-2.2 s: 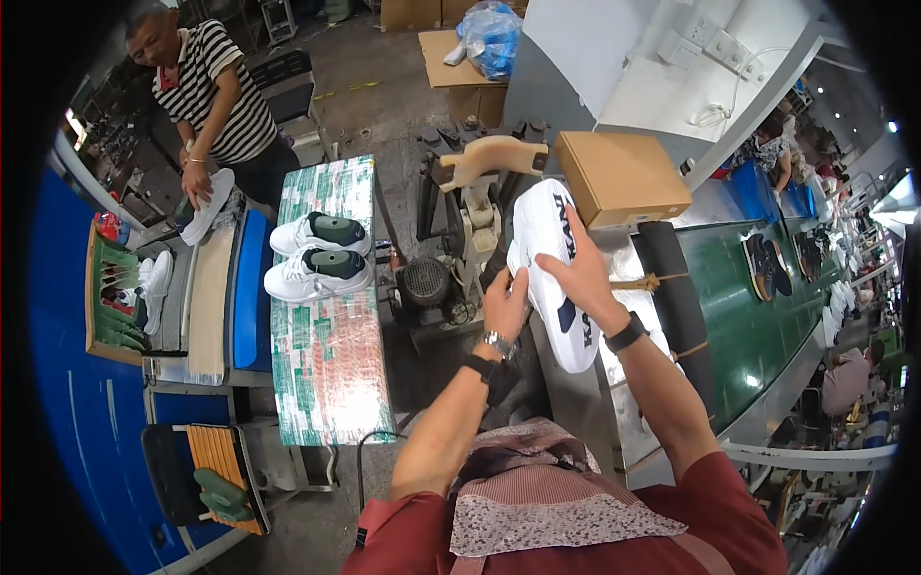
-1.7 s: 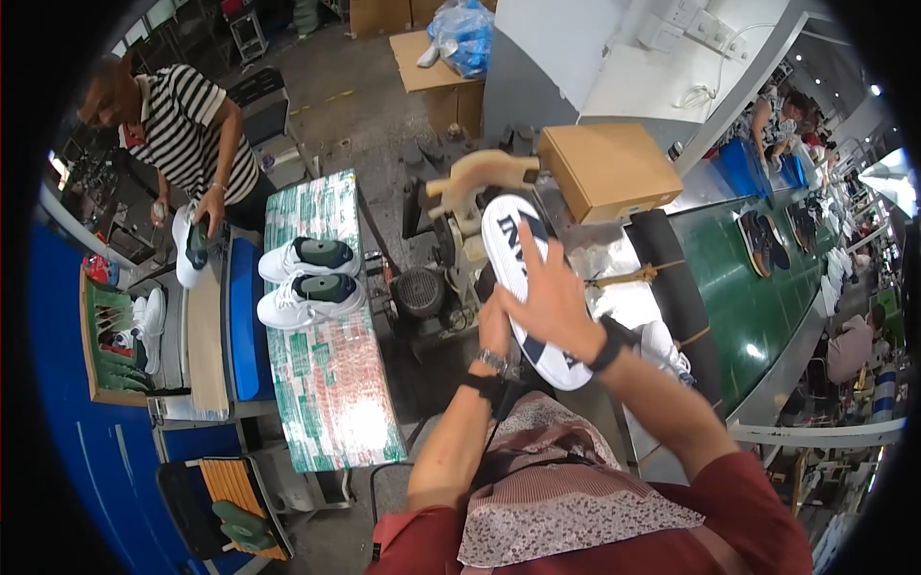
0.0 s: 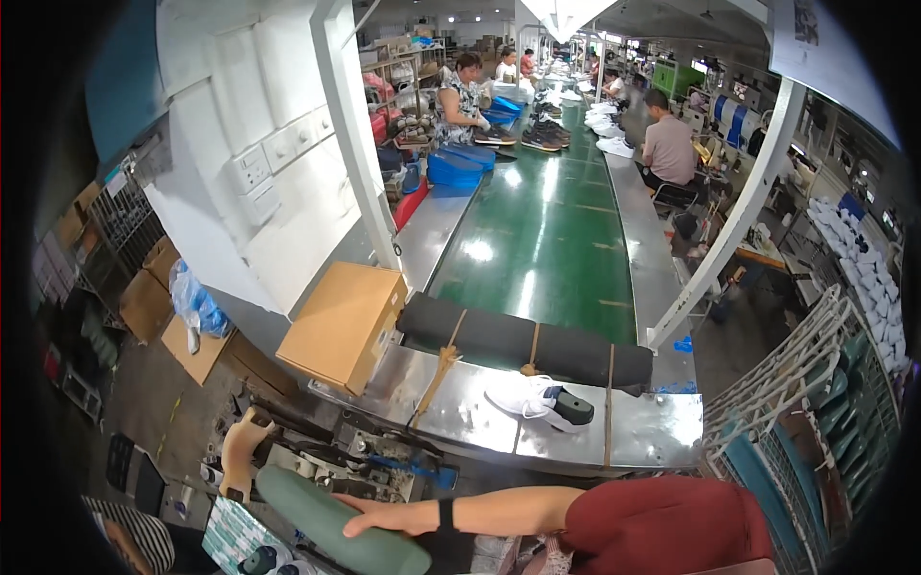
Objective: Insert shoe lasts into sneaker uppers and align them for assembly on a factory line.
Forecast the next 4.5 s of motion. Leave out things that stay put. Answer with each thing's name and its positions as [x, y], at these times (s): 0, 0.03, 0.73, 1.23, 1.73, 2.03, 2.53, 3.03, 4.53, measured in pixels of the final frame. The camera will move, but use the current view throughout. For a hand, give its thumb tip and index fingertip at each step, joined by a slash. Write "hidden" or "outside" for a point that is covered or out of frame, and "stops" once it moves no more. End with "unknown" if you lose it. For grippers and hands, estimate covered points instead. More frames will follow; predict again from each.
white sneaker: [532, 400] [532, 400] [532, 400] [557, 421] [481, 430] [432, 498] [422, 524] [431, 536] [375, 478]
green shoe last: [338, 520] [343, 518] [650, 405] [637, 426] stops
green shoe last: [571, 410] [571, 410] [571, 410] [575, 407] [457, 417] [388, 487] hidden hidden hidden
left hand: [425, 562]/[421, 543] [429, 563]/[422, 545] [442, 431]/[421, 409] [561, 446]/[541, 396] [515, 440]/[462, 445] [445, 491]/[419, 497] [368, 538]/[329, 534] [385, 482]/[383, 490] [363, 509]/[373, 475]
right hand: [347, 527]/[336, 495] [356, 528]/[335, 486] [609, 417]/[624, 380] [577, 418]/[565, 398] [491, 395]/[480, 367] [429, 491]/[397, 460] [423, 540]/[397, 495] [429, 545]/[410, 505] [348, 500]/[348, 455]

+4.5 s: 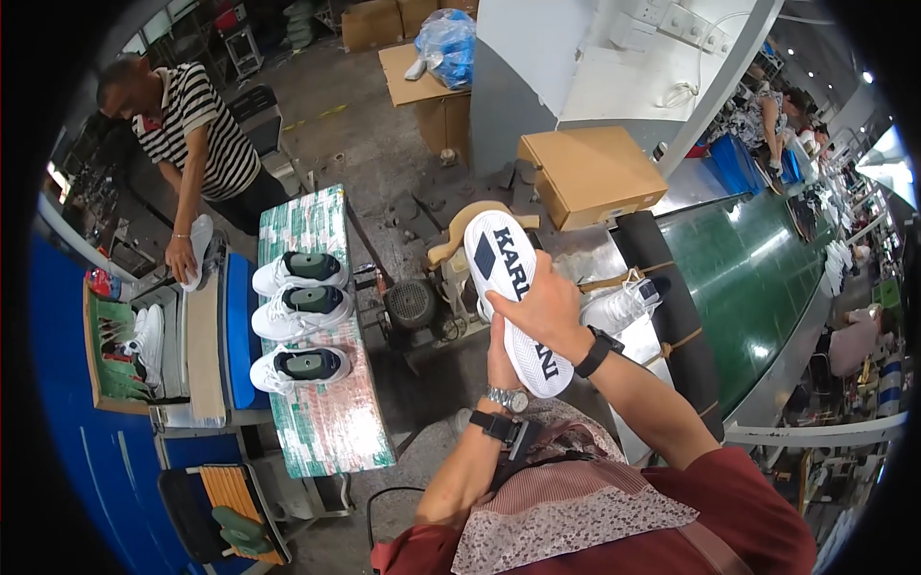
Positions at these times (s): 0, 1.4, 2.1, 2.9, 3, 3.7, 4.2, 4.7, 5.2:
white sneaker: [622, 302] [622, 302] [622, 302] [607, 269] [648, 261] [749, 323] stops
white sneaker: [518, 299] [438, 421] [565, 287] [586, 314] [625, 303] [733, 342] stops
green shoe last: [673, 469] [673, 469] [673, 469] [675, 479] [680, 462] [660, 408] [662, 449] outside outside
green shoe last: hidden [500, 309] [618, 441] [621, 435] [621, 435] [612, 437] [630, 468] outside outside
left hand: [490, 313]/[523, 295] [439, 444]/[414, 415] [555, 269]/[552, 242] [611, 282]/[606, 265] [656, 283]/[653, 269] [648, 386]/[643, 380] [640, 435]/[640, 432] outside outside/[647, 565]
right hand: [494, 295]/[534, 262] [553, 306]/[500, 304] [608, 435]/[630, 421] [668, 468]/[650, 473] [669, 464]/[652, 467] [619, 441]/[590, 453] [634, 465]/[615, 466] outside outside

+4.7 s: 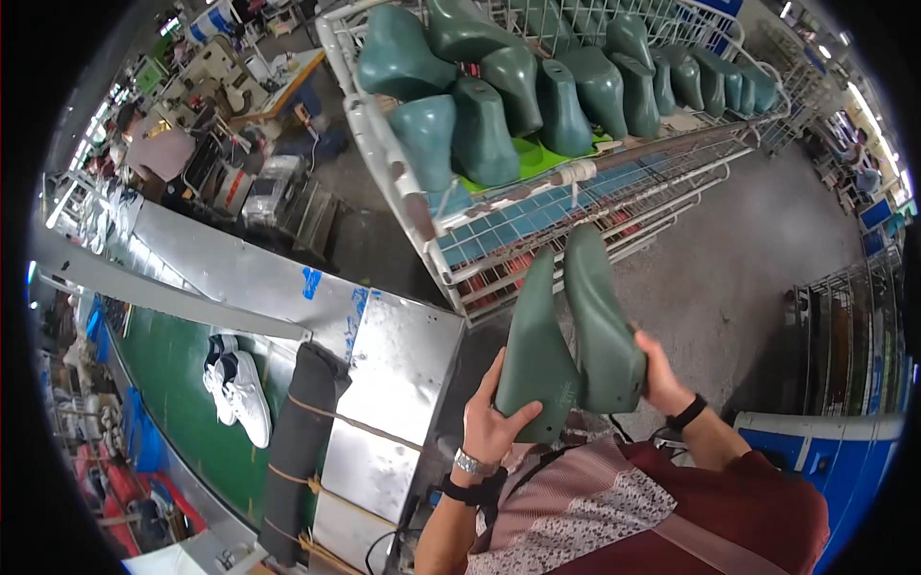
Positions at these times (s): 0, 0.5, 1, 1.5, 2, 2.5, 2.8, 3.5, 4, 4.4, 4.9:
white sneaker: hidden hidden hidden outside outside outside [625, 573] outside outside outside outside
white sneaker: outside outside outside outside outside outside outside [335, 516] stops
green shoe last: [537, 356] [521, 302] hidden hidden hidden hidden hidden hidden hidden hidden hidden
green shoe last: [602, 328] [550, 285] hidden hidden hidden hidden hidden hidden hidden hidden hidden
green shoe last: outside outside outside outside outside outside [452, 569] hidden hidden hidden hidden
left hand: [539, 406]/[503, 353] [525, 319]/[487, 293] [494, 298]/[480, 274] [579, 535]/[560, 544] outside [617, 565]/outside [631, 560]/[639, 572] outside outside outside outside
right hand: [632, 332]/[608, 323] [555, 252]/[542, 264] [510, 254]/[510, 252] [483, 229]/[484, 220] outside outside [462, 567]/[443, 559] outside outside outside outside

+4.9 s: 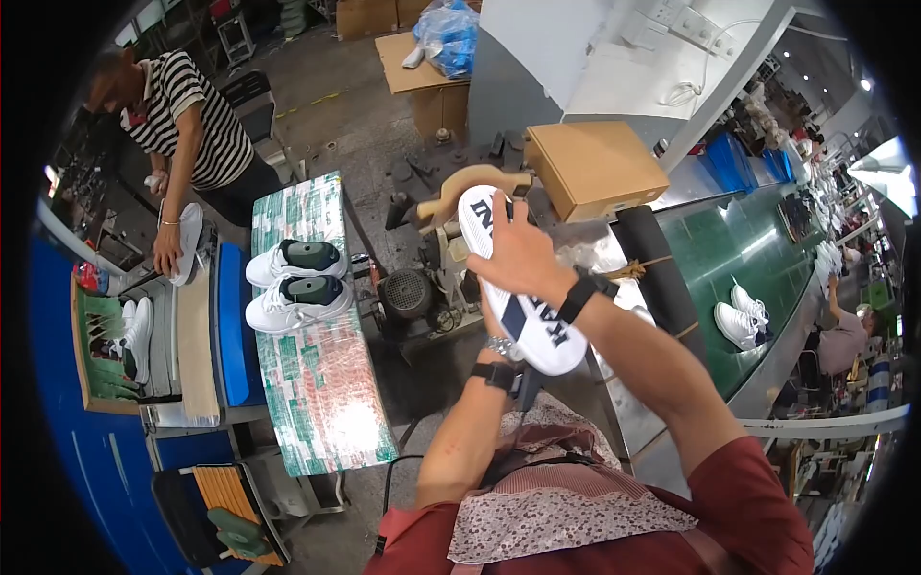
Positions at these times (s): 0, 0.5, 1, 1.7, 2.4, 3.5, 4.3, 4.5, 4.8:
white sneaker: [518, 277] [526, 290] [528, 295] [457, 430] [593, 277] [606, 278] stops
white sneaker: [650, 347] [650, 347] [650, 347] [650, 347] [650, 347] [590, 343] [509, 293] [527, 295] [523, 293]
green shoe last: hidden hidden hidden [512, 303] [682, 433] [696, 430] stops
green shoe last: hidden hidden hidden [669, 387] [669, 387] [561, 295] hidden hidden hidden
left hand: [484, 274]/[521, 258] [480, 299]/[517, 276] [482, 312]/[510, 293] [445, 425]/[438, 400] [562, 286]/[568, 255] [565, 336]/[569, 332] [472, 285]/[503, 279] [460, 306]/[503, 301] [487, 295]/[517, 279]
right hand: [480, 262]/[511, 196] [492, 286]/[526, 215] [497, 303]/[545, 229] [521, 325]/[501, 262] [652, 451]/[676, 448] [602, 337]/[626, 294] [491, 279]/[518, 210] [494, 282]/[521, 215] [504, 286]/[537, 218]

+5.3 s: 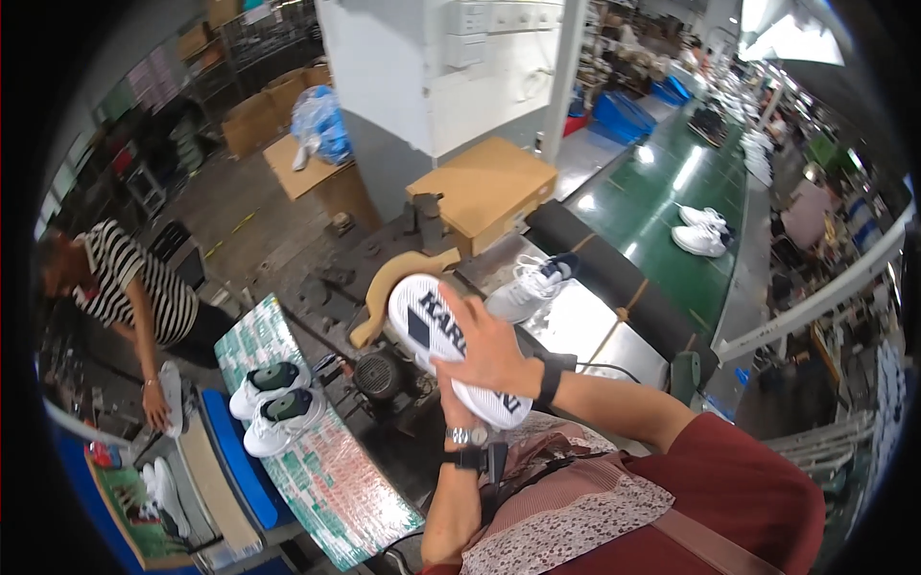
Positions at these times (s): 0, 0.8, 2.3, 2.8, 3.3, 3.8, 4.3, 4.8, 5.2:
white sneaker: [531, 287] [531, 287] [560, 253] [691, 252] stops
white sneaker: [460, 351] [445, 463] [546, 290] [686, 281] [684, 273] stops
green shoe last: [685, 377] [685, 377] [684, 397] [659, 391] [659, 393] [721, 528] hidden hidden hidden
green shoe last: hidden [440, 354] [651, 393] [656, 419] [647, 426] [668, 550] hidden hidden hidden
left hand: [432, 372]/[456, 350] [451, 479]/[405, 462] [551, 267]/[557, 255] [699, 286]/[712, 271] [632, 394]/[625, 392] [678, 528]/[698, 507] [667, 539]/[685, 524] [402, 519]/[379, 494] [294, 439]/[265, 411]
right hand: [439, 366]/[448, 289] [452, 317]/[417, 334] [645, 392]/[658, 389] [630, 416]/[630, 409] [643, 415]/[630, 439] [675, 556]/[664, 550] [700, 526]/[708, 522] [686, 519]/[681, 521] [453, 429]/[450, 408]

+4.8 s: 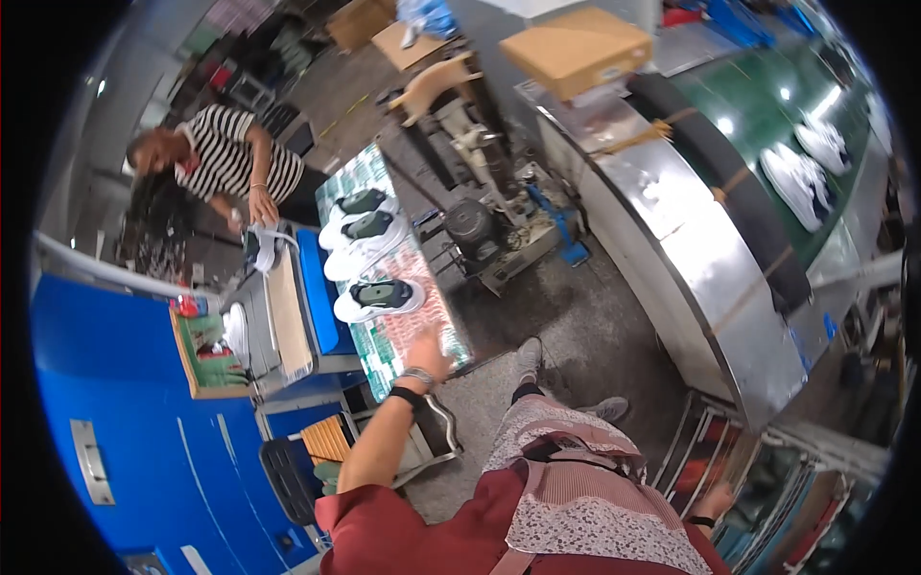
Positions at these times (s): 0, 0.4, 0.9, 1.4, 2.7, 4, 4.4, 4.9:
white sneaker: [364, 244] [378, 246] [381, 249] [384, 262] [596, 200] [538, 166] [537, 164] [527, 301]
white sneaker: [355, 216] [355, 216] [356, 216] [466, 225] [690, 198] stops
green shoe last: [367, 226] [369, 224] [373, 224] [382, 243] [543, 147] hidden hidden [487, 143]
green shoe last: [361, 201] [361, 201] [366, 200] [487, 217] [729, 223] stops
left hand: [455, 352]/[441, 320] [379, 260]/[358, 233] [387, 254]/[366, 221] [384, 274]/[375, 241] [565, 192]/[546, 193] [502, 181]/[535, 159] [495, 183]/[529, 162] [491, 309]/[501, 286]
right hand: [727, 479]/[722, 481] [527, 261]/[529, 242] [385, 208]/[385, 191] [495, 236]/[518, 229] [593, 160]/[608, 129] [495, 163]/[504, 94] [496, 163]/[509, 86] [510, 135]/[490, 158]

